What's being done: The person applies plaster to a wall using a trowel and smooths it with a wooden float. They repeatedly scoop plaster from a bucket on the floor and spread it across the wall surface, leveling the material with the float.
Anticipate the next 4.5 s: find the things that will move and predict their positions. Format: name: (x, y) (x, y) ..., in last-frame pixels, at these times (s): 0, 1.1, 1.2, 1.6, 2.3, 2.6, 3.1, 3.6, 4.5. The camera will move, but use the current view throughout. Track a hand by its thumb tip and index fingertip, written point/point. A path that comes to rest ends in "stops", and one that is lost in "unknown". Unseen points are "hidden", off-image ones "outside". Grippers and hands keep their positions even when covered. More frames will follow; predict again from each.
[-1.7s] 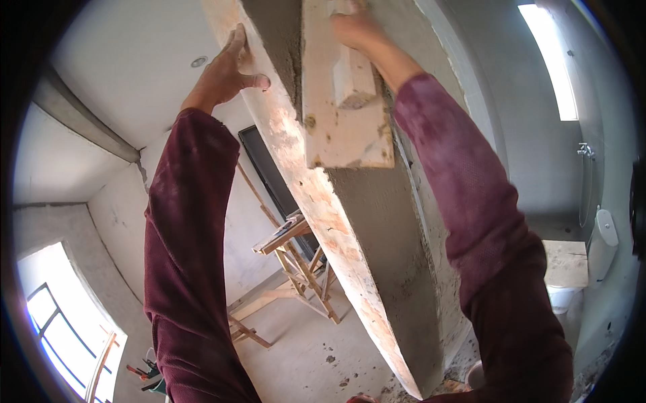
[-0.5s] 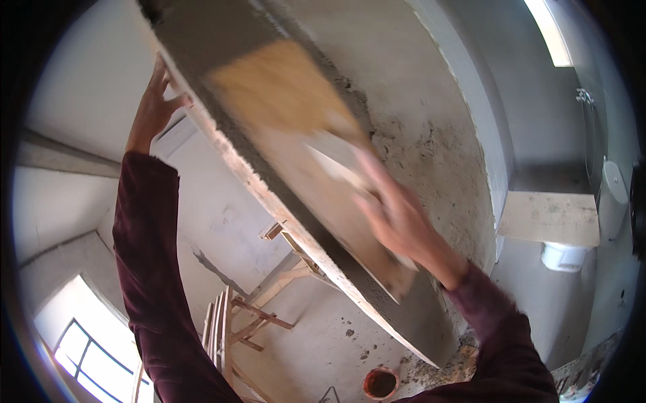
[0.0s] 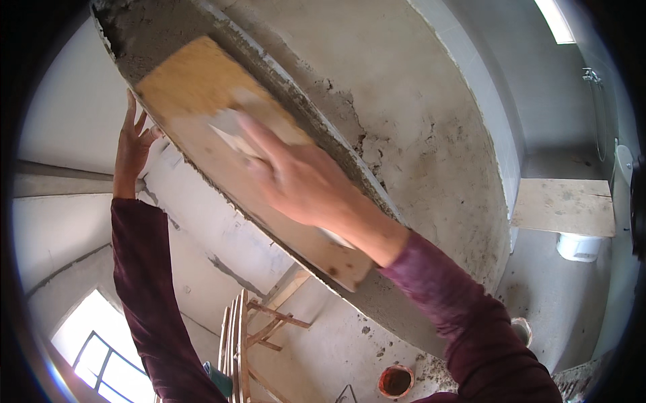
wooden plastering float: (252, 156) (244, 144) (280, 176) (282, 192) (338, 238) (393, 291) (281, 173) (358, 243) (234, 115)
right hand: (260, 165)/(255, 115) (238, 132)/(236, 90) (314, 211)/(305, 163) (321, 233)/(307, 180) (377, 293)/(375, 260) (411, 321)/(411, 303) (240, 131)/(242, 82) (394, 288)/(398, 258) (178, 71)/(187, 35)

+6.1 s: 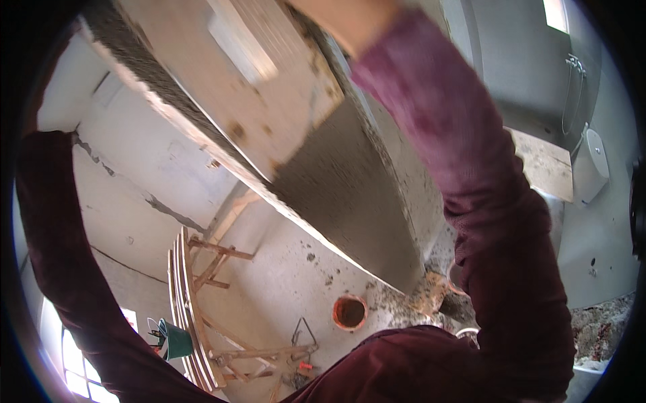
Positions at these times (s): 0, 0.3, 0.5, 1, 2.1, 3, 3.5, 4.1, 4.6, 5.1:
wooden plastering float: (227, 45) (289, 167) (355, 230) (272, 145) (304, 180) (307, 185) (309, 192) (205, 71) (382, 235) (397, 316)

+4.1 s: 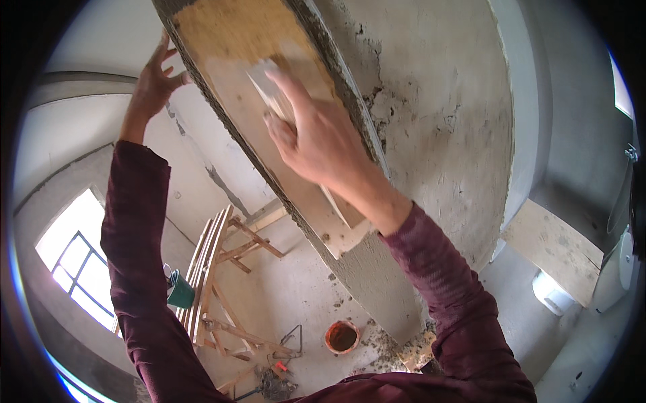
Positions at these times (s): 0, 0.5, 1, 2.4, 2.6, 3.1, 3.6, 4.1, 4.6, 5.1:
wooden plastering float: (278, 116) (400, 284) (382, 359) (324, 392) (328, 392) (331, 389) (320, 382) (306, 364) (291, 363) (265, 348)
pointed metal trowel: hidden hidden outside outside outside outside outside (495, 329) (290, 245) (229, 44)
left hand: (194, 76)/(166, 34) (188, 79)/(147, 44) (349, 384)/(364, 360) (314, 395)/(316, 385) (317, 396)/(321, 386) (319, 393)/(322, 384) (313, 383)/(312, 373) (303, 378)/(298, 374) (286, 361)/(284, 360) (267, 368)/(270, 367)
right hand: (275, 122)/(278, 74) (397, 312)/(405, 295) (366, 360)/(385, 351) outside outside outside outside (427, 349)/(451, 325) (335, 239)/(359, 213) (339, 80)/(350, 101)

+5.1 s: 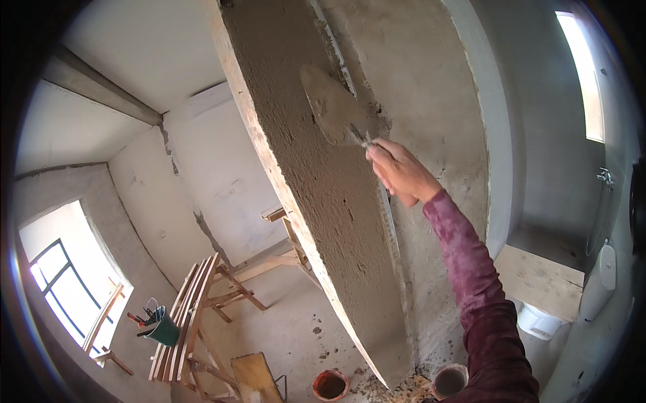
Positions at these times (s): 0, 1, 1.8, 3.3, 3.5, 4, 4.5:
wooden plastering float: (259, 388) outside (280, 402) outside outside outside outside
pointed metal trowel: (341, 119) (393, 177) (352, 128) outside outside outside outside
left hand: outside outside/(277, 400) outside outside outside stops
right hand: (373, 149)/(376, 164) (402, 214)/(406, 217) (380, 159)/(382, 167) outside outside outside outside

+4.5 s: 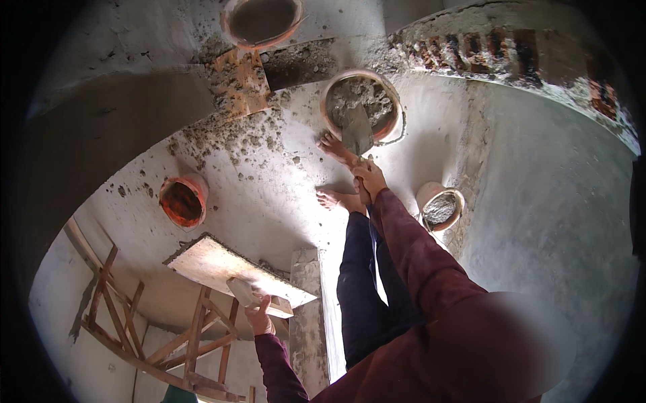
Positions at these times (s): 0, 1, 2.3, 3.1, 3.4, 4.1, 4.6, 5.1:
wooden plastering float: (240, 278) (163, 351) (169, 386) (191, 326) (207, 313) hidden hidden hidden
pointed metal trowel: (358, 136) hidden hidden (368, 124) (411, 125) hidden hidden hidden
left hand: (267, 297)/(256, 292) (161, 306)/(156, 294) (124, 301)/(122, 294) (204, 332)/(199, 327) (244, 333)/(232, 324) unknown

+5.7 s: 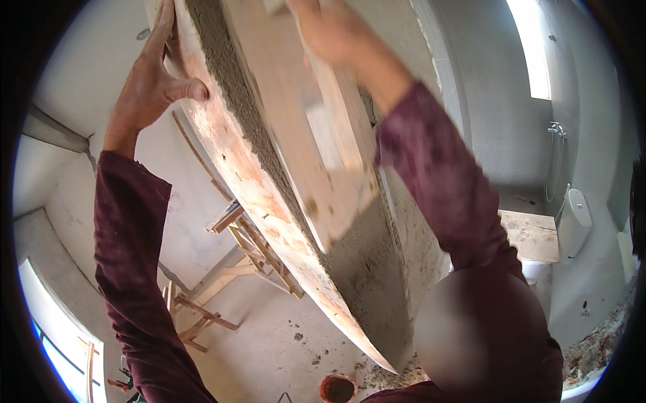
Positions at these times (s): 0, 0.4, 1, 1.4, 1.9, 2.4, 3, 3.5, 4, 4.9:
wooden plastering float: (301, 101) (355, 223) (286, 78) (278, 93) (261, 53) (284, 102) (333, 208) (288, 62) (366, 278) (355, 265)
left hand: (210, 96)/(173, 1) (201, 111)/(165, 12) (196, 112)/(154, 18) (188, 119)/(146, 25) unknown
right hand: (294, 5)/(299, 0) (389, 264)/(387, 234) (291, 30)/(286, 13) (274, 33)/(268, 25) outside (289, 77)/(284, 54) (363, 247)/(356, 211) outside (380, 303)/(376, 279) (381, 302)/(380, 278)

